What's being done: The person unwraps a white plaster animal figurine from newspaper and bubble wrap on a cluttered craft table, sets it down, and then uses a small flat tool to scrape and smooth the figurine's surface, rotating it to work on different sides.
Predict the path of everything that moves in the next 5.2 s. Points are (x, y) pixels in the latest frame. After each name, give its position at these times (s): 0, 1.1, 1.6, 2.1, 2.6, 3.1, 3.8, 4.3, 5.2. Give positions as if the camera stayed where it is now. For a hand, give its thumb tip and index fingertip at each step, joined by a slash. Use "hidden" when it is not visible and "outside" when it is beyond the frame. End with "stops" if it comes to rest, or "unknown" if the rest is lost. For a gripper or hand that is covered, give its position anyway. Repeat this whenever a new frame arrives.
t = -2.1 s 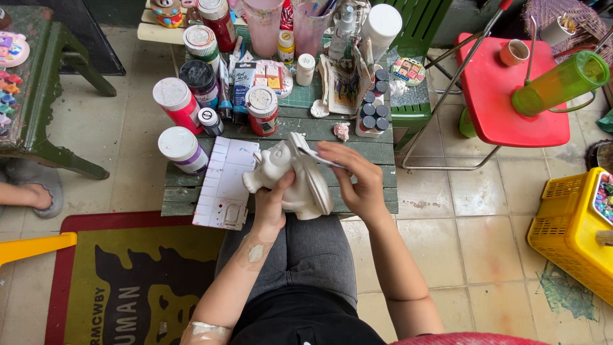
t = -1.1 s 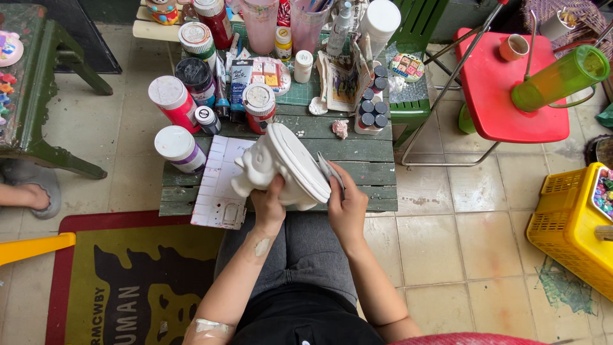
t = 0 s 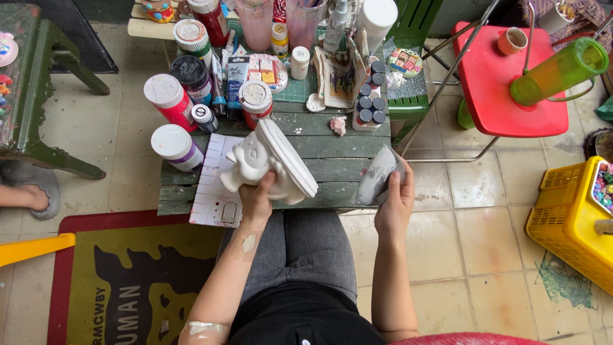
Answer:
white plaster animal figurine: (268, 165) (274, 166) (287, 177) (290, 172) (285, 175) (283, 169) (304, 193) (306, 190) (280, 172)
folded gray sandpaper piece: (379, 176) (344, 180) (334, 182) (346, 217) (348, 178) (351, 189) (342, 150) (345, 180) (341, 154)
left hand: (270, 172)/(264, 151) (237, 159)/(263, 144) (263, 174)/(277, 162) (309, 197)/(281, 152) (283, 181)/(277, 161) (277, 166)/(274, 152) (311, 208)/(306, 184) (315, 206)/(294, 170) (261, 168)/(287, 159)
right hand: (396, 172)/(396, 156) (345, 182)/(345, 165) (336, 187)/(331, 173) (351, 206)/(346, 198) (354, 182)/(344, 171) (343, 201)/(331, 198) (343, 154)/(335, 142) (343, 179)/(339, 176) (344, 158)/(342, 141)

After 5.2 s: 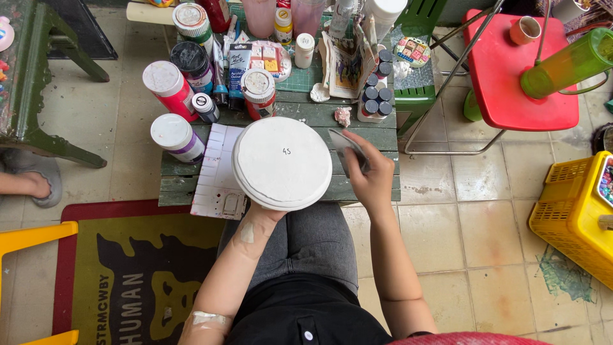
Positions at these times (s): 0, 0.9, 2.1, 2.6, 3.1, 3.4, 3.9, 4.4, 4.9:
white plaster animal figurine: (283, 164) (270, 155) (304, 171) (307, 173) (311, 177) (301, 162) (304, 162) (303, 163) (298, 163)
folded gray sandpaper piece: (346, 146) (335, 200) (356, 176) (357, 184) (360, 184) (365, 188) (320, 197) (319, 199) (335, 194)
left hand: (263, 159)/(290, 150) (283, 180)/(264, 143) (304, 185)/(318, 163) (303, 184)/(327, 168) (302, 199)/(331, 166) (317, 185)/(318, 142) (310, 188)/(300, 135) (301, 205)/(295, 139) (299, 208)/(288, 137)
right hand: (348, 151)/(347, 132) (341, 198)/(335, 183) (359, 171)/(361, 158) (360, 176)/(359, 164) (364, 176)/(367, 165) (368, 184)/(371, 172) (326, 209)/(321, 193) (328, 206)/(319, 194) (334, 207)/(324, 191)

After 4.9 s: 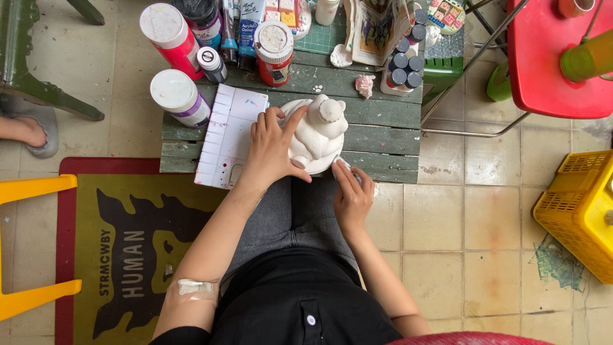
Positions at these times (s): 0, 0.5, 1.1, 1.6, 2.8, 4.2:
white plaster animal figurine: (311, 134) (313, 132) (312, 132) (311, 132) (316, 135) (305, 146)
folded gray sandpaper piece: (348, 170) (348, 165) (342, 167) (369, 172) (335, 143) (371, 158)
left hand: (308, 181)/(303, 104) (310, 180)/(302, 107) (310, 180)/(301, 109) (307, 167)/(301, 109) (318, 143)/(306, 104) (296, 158)/(291, 110)
right hand: (344, 183)/(336, 166) (329, 174)/(323, 170) (323, 174)/(319, 172) (368, 167)/(374, 164) (345, 150)/(336, 145) (368, 156)/(368, 147)

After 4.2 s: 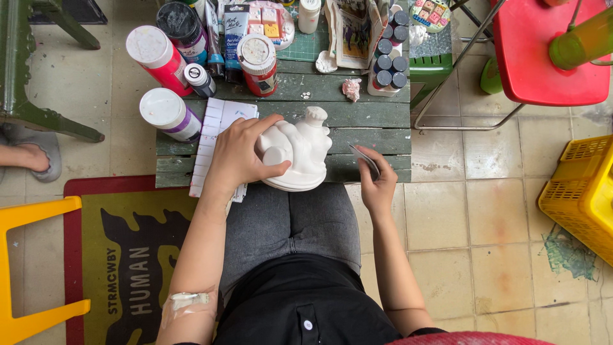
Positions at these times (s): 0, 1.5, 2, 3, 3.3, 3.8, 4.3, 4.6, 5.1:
white plaster animal figurine: (296, 151) (321, 153) (326, 147) (333, 175) (330, 178) (336, 179) (328, 183) (316, 161) (311, 147)
folded gray sandpaper piece: (364, 159) (354, 183) (360, 190) (390, 155) (378, 137) (419, 147) (391, 160) (359, 155) (360, 157)
left hand: (288, 164)/(280, 118) (318, 194)/(328, 150) (333, 198)/(288, 135) (328, 208)/(305, 145) (329, 209)/(308, 145) (332, 211)/(313, 148) (330, 217)/(312, 178) (319, 190)/(320, 175) (306, 169)/(310, 164)
right hand: (361, 158)/(360, 148) (362, 169)/(356, 166) (373, 181)/(366, 179) (389, 153)/(392, 145) (357, 161)/(348, 154) (403, 154)/(402, 152) (387, 155)/(392, 151) (372, 166)/(366, 157) (359, 169)/(351, 157)

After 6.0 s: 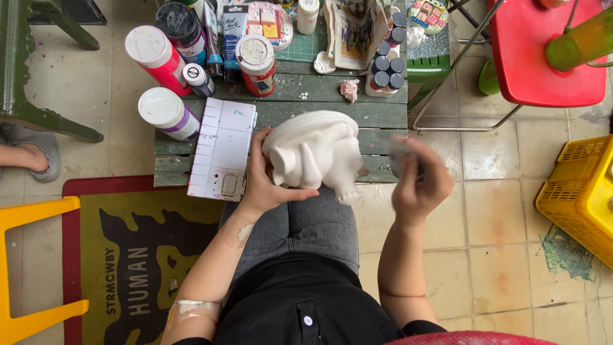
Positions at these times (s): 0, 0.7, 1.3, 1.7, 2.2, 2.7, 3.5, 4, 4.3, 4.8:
white plaster animal figurine: (314, 153) (312, 155) (303, 144) (310, 134) (322, 143) (327, 145) (330, 153) (336, 166) (337, 166) (342, 169)
folded gray sandpaper piece: (400, 156) (337, 195) (343, 188) (353, 124) (359, 131) (360, 175) (399, 142) (408, 150) (407, 154) (404, 158)
left hand: (313, 193)/(279, 132) (275, 141)/(283, 120) (289, 174)/(289, 133) (283, 150)/(304, 141) (305, 168)/(295, 123) (315, 170)/(299, 125) (316, 180)/(301, 129) (324, 194)/(311, 139) (327, 194)/(314, 140) (332, 195)/(318, 143)
right hand: (404, 149)/(406, 138) (354, 146)/(330, 150) (351, 159)/(336, 152) (357, 138)/(363, 114) (368, 156)/(361, 143) (349, 187)/(341, 184) (394, 154)/(377, 145) (395, 167)/(376, 158) (391, 167)/(374, 159) (400, 166)/(384, 163)

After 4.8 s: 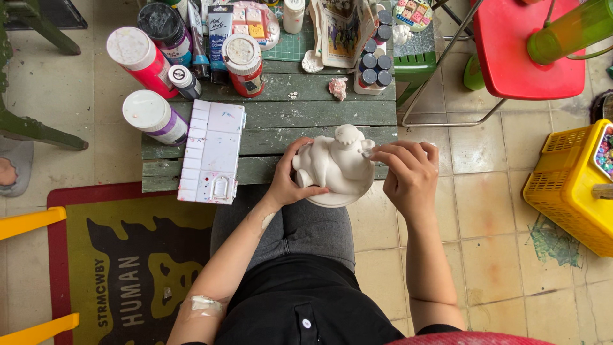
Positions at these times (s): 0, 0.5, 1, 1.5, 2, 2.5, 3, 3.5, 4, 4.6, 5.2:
white plaster animal figurine: (334, 166) (334, 168) (332, 166) (331, 168) (332, 169) (332, 169) (327, 155) (305, 140) (305, 134) (304, 129) (310, 128)
folded gray sandpaper piece: (395, 151) (401, 154) (423, 151) (402, 153) (433, 153) (401, 153) (400, 164) (364, 166) (339, 176) (346, 169) (320, 145)
left hand: (325, 193)/(309, 140) (326, 194)/(309, 141) (324, 193)/(308, 142) (322, 195)/(307, 143) (325, 196)/(309, 145) (325, 195)/(308, 144) (326, 183)/(295, 137) (311, 164)/(278, 125) (308, 171)/(271, 109) (306, 171)/(278, 109) (310, 168)/(288, 106)
right hand: (392, 160)/(375, 157) (394, 167)/(377, 160) (413, 160)/(396, 153) (390, 172)/(372, 162) (422, 157)/(405, 147) (393, 171)/(374, 164) (414, 160)/(420, 144) (371, 161)/(372, 146) (347, 163)/(347, 149) (343, 161)/(345, 147) (335, 152)/(321, 147)

